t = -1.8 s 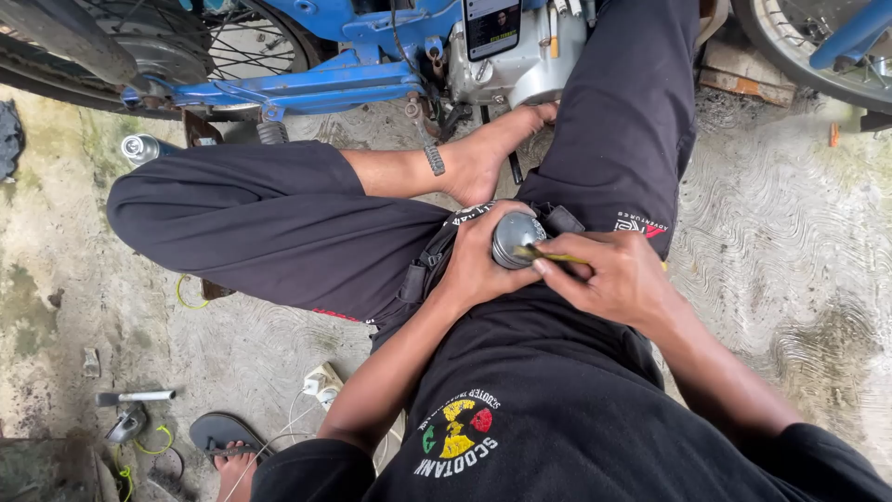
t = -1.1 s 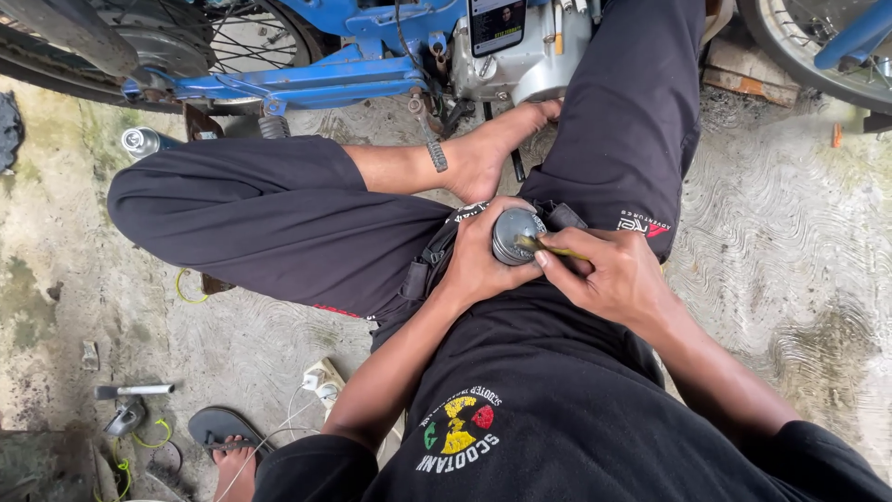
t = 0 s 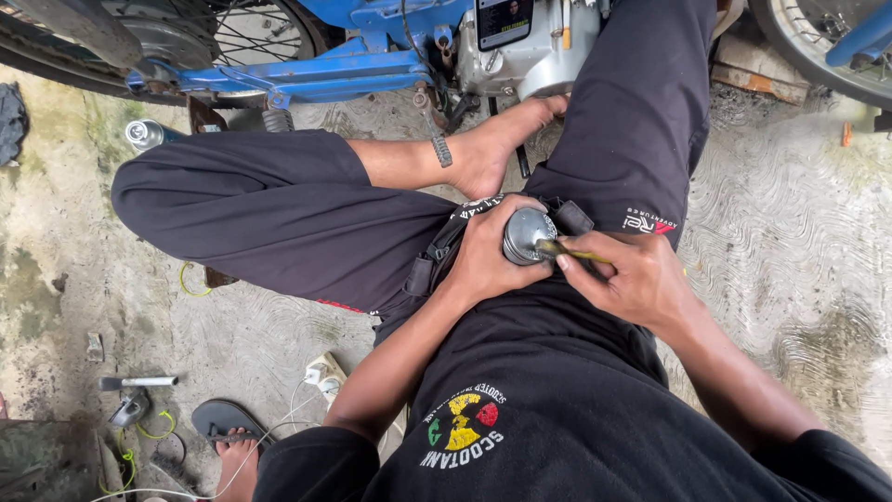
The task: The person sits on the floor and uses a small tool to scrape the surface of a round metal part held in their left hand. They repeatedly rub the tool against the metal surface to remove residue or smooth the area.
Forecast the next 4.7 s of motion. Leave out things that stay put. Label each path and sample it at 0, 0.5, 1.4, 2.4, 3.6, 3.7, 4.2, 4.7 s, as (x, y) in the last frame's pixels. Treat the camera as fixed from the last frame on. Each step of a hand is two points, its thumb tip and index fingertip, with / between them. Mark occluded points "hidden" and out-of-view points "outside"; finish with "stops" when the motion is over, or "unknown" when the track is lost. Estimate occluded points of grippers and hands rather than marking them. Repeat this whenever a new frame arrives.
small yellow-handled wire brush: (581, 255) (569, 254) (553, 255) (580, 250) (564, 251) (573, 254) (564, 258) (561, 251)
right hand: (567, 258)/(562, 251) (552, 256)/(546, 253) (533, 258)/(527, 252) (564, 254)/(559, 246) (548, 255)/(545, 250) (560, 257)/(554, 250) (548, 261)/(545, 254) (545, 255)/(540, 248)

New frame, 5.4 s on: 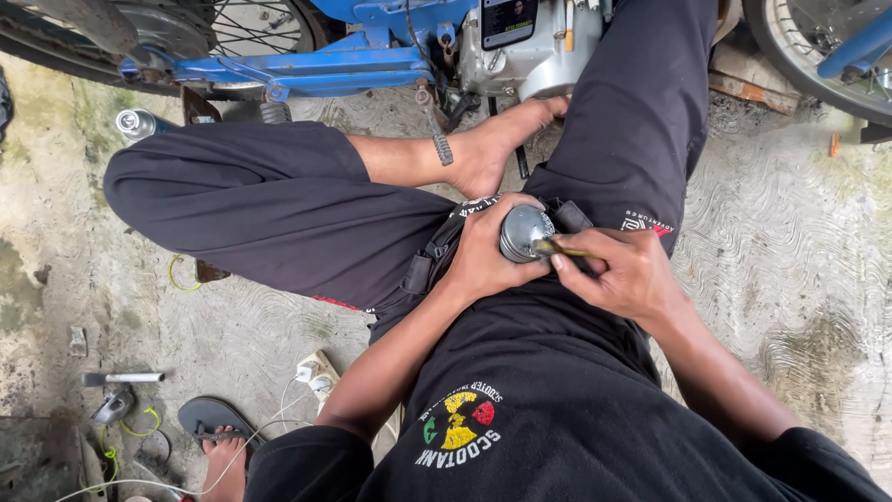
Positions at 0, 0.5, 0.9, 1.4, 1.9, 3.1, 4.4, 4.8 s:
small yellow-handled wire brush: (577, 252) (569, 257) (580, 254) (573, 259) (580, 231) (591, 233) (586, 232) (588, 240)
right hand: (558, 256)/(554, 249) (548, 260)/(545, 253) (556, 256)/(555, 246) (551, 261)/(551, 253) (554, 228)/(557, 221) (568, 228)/(568, 224) (569, 227)/(572, 227) (574, 239)/(578, 238)

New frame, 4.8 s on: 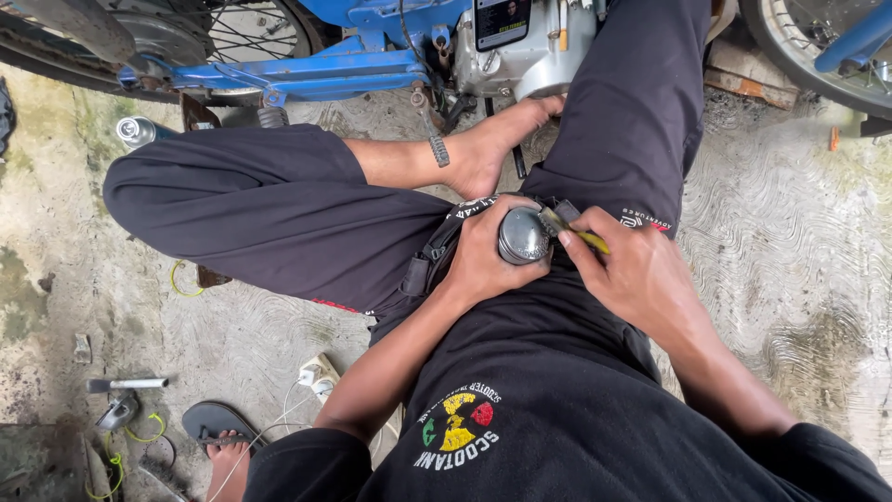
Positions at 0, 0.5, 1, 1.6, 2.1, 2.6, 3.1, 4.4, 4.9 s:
small yellow-handled wire brush: (585, 238) (583, 231) (576, 223) (574, 220) (580, 230) (581, 230) (582, 230) (574, 229) (575, 231)
right hand: (572, 238)/(576, 237) (567, 229)/(573, 229) (562, 222)/(571, 225) (560, 218)/(569, 222) (568, 227)/(573, 230) stops

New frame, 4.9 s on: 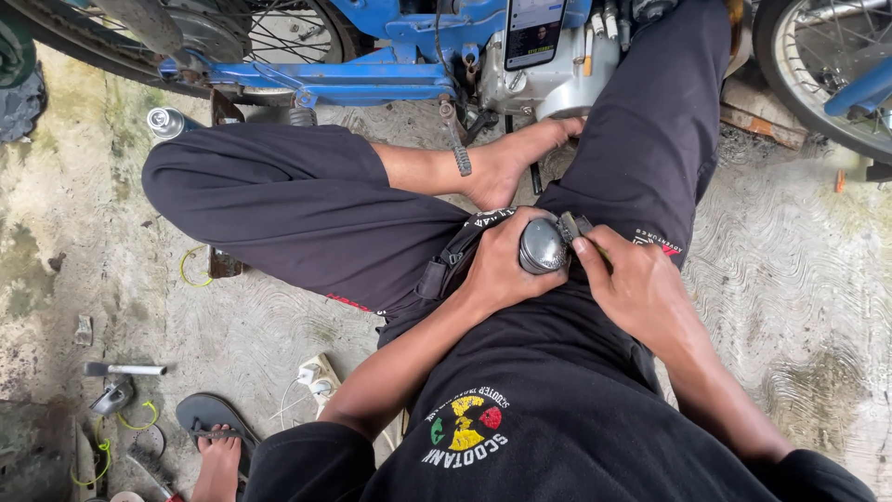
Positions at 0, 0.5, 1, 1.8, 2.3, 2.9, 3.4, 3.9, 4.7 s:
small yellow-handled wire brush: (591, 245) (589, 242) (585, 236) (588, 241) (588, 240) (579, 233) stops
right hand: (582, 243)/(583, 250) (581, 236)/(583, 243) (579, 229)/(579, 238) (583, 238)/(583, 251) (584, 239)/(583, 248) (572, 225)/(574, 236) stops

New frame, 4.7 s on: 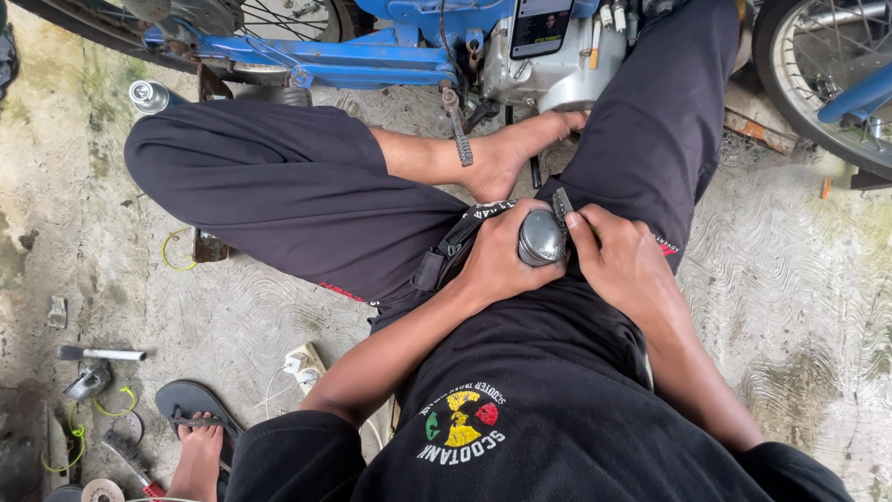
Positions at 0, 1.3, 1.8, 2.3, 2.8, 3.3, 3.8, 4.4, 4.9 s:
small yellow-handled wire brush: (578, 223) (590, 232) (591, 238) (590, 235) (586, 234) (586, 233) (584, 233) (578, 226) (579, 228)
right hand: (575, 215)/(575, 231) (582, 227)/(585, 239) (582, 234)/(584, 246) (580, 230)/(582, 243) (580, 229)/(581, 244) (579, 231)/(581, 241) (579, 229)/(579, 242) (575, 219)/(572, 229) (574, 227)/(575, 235)

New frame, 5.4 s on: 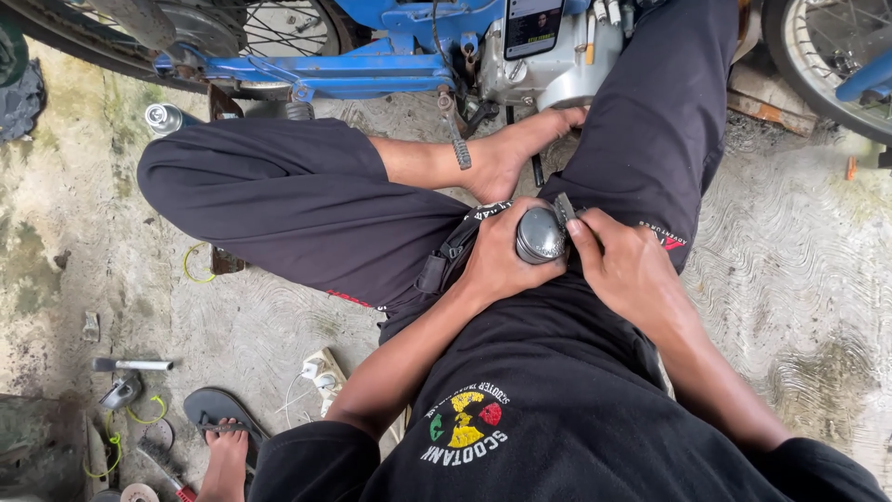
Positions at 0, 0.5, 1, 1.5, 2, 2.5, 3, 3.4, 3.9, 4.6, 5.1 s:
small yellow-handled wire brush: (581, 229) (586, 230) (587, 254) (595, 243) (585, 251) (576, 242) (581, 242) (582, 238) (574, 247) (585, 237) (575, 246)
right hand: (577, 224)/(576, 234) (578, 225)/(581, 238) (573, 252)/(581, 258) (586, 232)/(604, 256) (570, 218)/(603, 278) (569, 207)/(609, 264) (590, 203)/(623, 264) (589, 205)/(621, 260) (574, 213)/(607, 264) (595, 202)/(623, 257) (578, 210)/(611, 263)

